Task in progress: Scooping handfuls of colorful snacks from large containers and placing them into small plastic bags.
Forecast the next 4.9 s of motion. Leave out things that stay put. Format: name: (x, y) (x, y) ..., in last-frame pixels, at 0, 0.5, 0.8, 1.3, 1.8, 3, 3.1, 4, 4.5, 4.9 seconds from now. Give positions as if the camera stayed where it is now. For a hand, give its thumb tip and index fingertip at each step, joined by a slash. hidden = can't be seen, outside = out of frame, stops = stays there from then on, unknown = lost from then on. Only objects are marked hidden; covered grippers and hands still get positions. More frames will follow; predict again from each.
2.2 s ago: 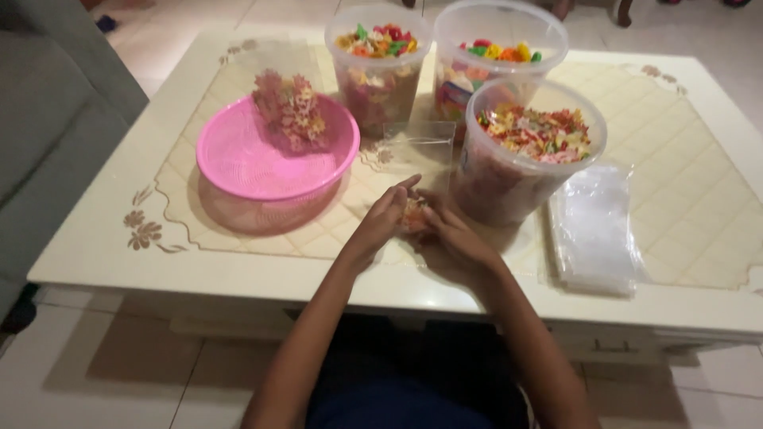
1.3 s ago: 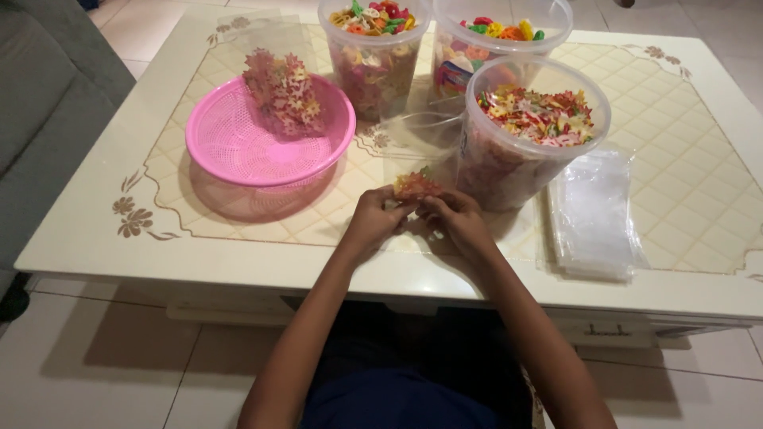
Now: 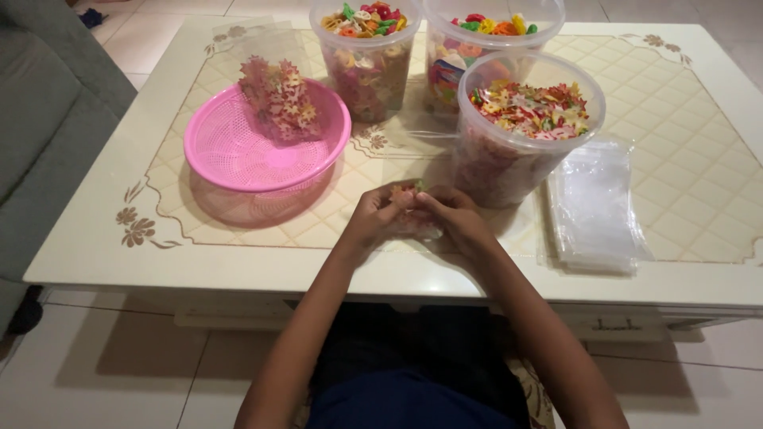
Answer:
small clear plastic snack bag: (410, 188) (412, 189) (415, 189) (416, 190) (416, 193) (399, 179) stops
left hand: (424, 192)/(428, 192) (421, 194)/(417, 188) (431, 202)/(427, 183) (415, 184)/(419, 185) (425, 200)/(409, 209) (427, 174)/(406, 141) (423, 172)/(411, 139) (430, 188)/(404, 138) (428, 186)/(404, 139) (428, 182)/(404, 142)
right hand: (414, 193)/(418, 198) (412, 199)/(417, 197) (410, 197)/(417, 194) (423, 187)/(421, 186) (414, 188)/(421, 187) (547, 117)/(539, 109) (557, 101)/(546, 95) (549, 103)/(538, 103) (553, 98)/(542, 93) (557, 117)/(541, 103)

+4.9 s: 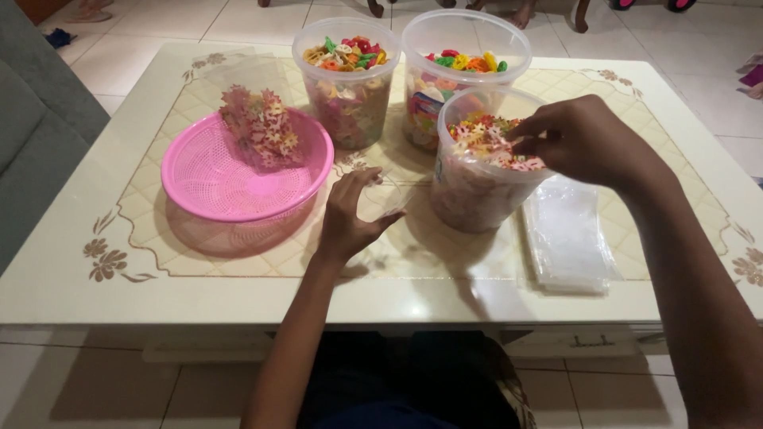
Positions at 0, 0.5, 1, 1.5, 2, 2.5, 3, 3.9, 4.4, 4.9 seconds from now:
clear plastic spoon: (496, 145) (414, 194) (493, 130) (498, 127) (488, 149) (411, 198) (502, 132) (491, 127) (493, 128) (420, 188)
right hand: (526, 151)/(510, 137) (453, 181)/(454, 178) (504, 134)/(494, 134) (527, 126)/(516, 122) (533, 137)/(516, 135) (442, 199)/(448, 189) (519, 138)/(512, 131) (508, 128)/(498, 122) (515, 135)/(506, 126) (461, 185)/(451, 181)

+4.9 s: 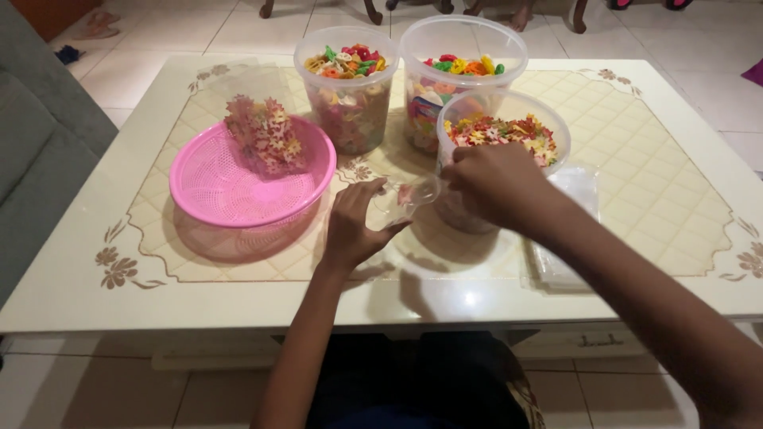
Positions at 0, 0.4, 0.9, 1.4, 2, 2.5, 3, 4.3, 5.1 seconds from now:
clear plastic spoon: (422, 192) (526, 127) (504, 135) (499, 139) (497, 143) (506, 136) (486, 130) (517, 127) (499, 140)
right hand: (463, 188)/(453, 184) (577, 123)/(553, 127) (523, 136)/(515, 132) (515, 143)/(506, 136) (510, 143)/(500, 140) (522, 136)/(513, 132) (515, 127)/(499, 127) (560, 118)/(546, 125) (517, 142)/(505, 134)

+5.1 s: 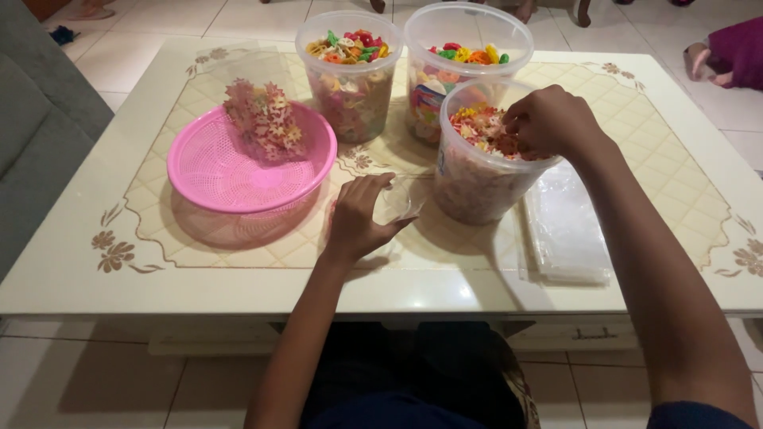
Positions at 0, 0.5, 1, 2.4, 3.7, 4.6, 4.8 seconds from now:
clear plastic spoon: (501, 131) (494, 124) (502, 117) (496, 131) (413, 182) (497, 129) (498, 124)
left hand: (415, 218)/(394, 176) (414, 217)/(393, 175) (413, 210)/(389, 173) (408, 206)/(381, 169) stops
right hand: (519, 134)/(507, 125) (517, 131)/(504, 121) (527, 122)/(516, 110) (513, 137)/(503, 133) (443, 185)/(450, 176) (512, 132)/(505, 126) (518, 124)/(509, 125)

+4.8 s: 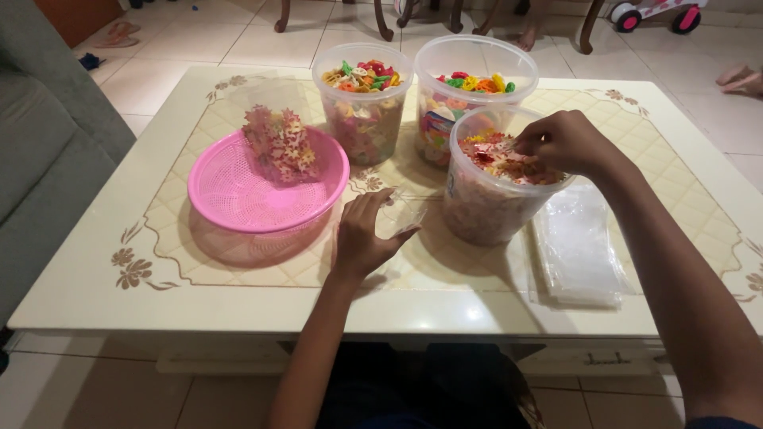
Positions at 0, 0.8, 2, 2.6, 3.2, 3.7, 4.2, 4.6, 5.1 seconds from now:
clear plastic spoon: (505, 149) (427, 204) (509, 144) (430, 208) (503, 156) (508, 146) (449, 205) (509, 129) hidden
left hand: (418, 229)/(392, 191) (422, 229)/(397, 191) (420, 226)/(393, 189) (424, 234)/(400, 194) (422, 233)/(397, 194) (422, 232)/(396, 192) (425, 233)/(399, 194) (413, 223)/(387, 182) (344, 161)/(402, 156)
right hand: (525, 149)/(516, 149) (460, 198)/(455, 196) (539, 144)/(521, 144) (462, 212)/(461, 208) (517, 158)/(506, 157) (526, 149)/(516, 147) (495, 194)/(481, 198) (531, 157)/(519, 139) (453, 194)/(451, 191)

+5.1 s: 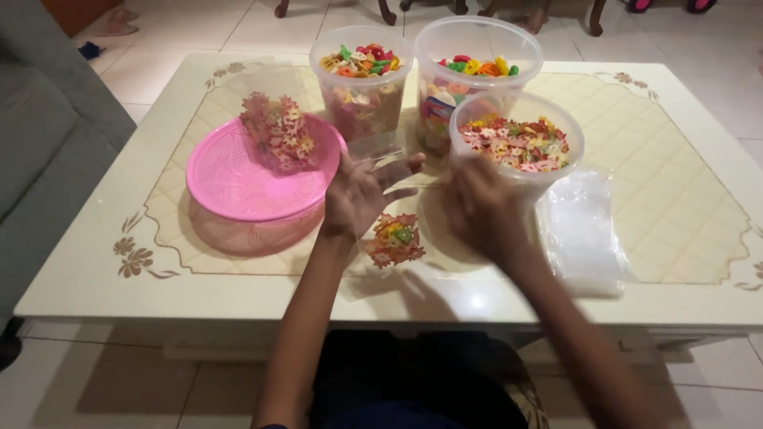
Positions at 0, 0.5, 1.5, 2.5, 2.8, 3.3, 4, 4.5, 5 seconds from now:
small clear plastic snack bag: (391, 212) (399, 205) (399, 208) (409, 219) (402, 216) (403, 219) (385, 244) (378, 211) (371, 223)
clear plastic spoon: hidden hidden hidden hidden hidden hidden hidden (507, 136) (547, 123)
left hand: (338, 149)/(397, 144) (416, 227)/(410, 215) (412, 214)/(408, 212) (424, 217)/(428, 221) (412, 209)/(416, 215) (410, 214)/(416, 214) (340, 186)/(385, 162) (410, 214)/(397, 183) (422, 229)/(410, 189)
right hand: (450, 182)/(448, 179) (395, 224)/(410, 227) (402, 236)/(405, 229) (408, 210)/(415, 222) (403, 215)/(408, 224) (407, 213)/(406, 221) (390, 233)/(389, 237) (505, 146)/(515, 132) (582, 119)/(554, 113)

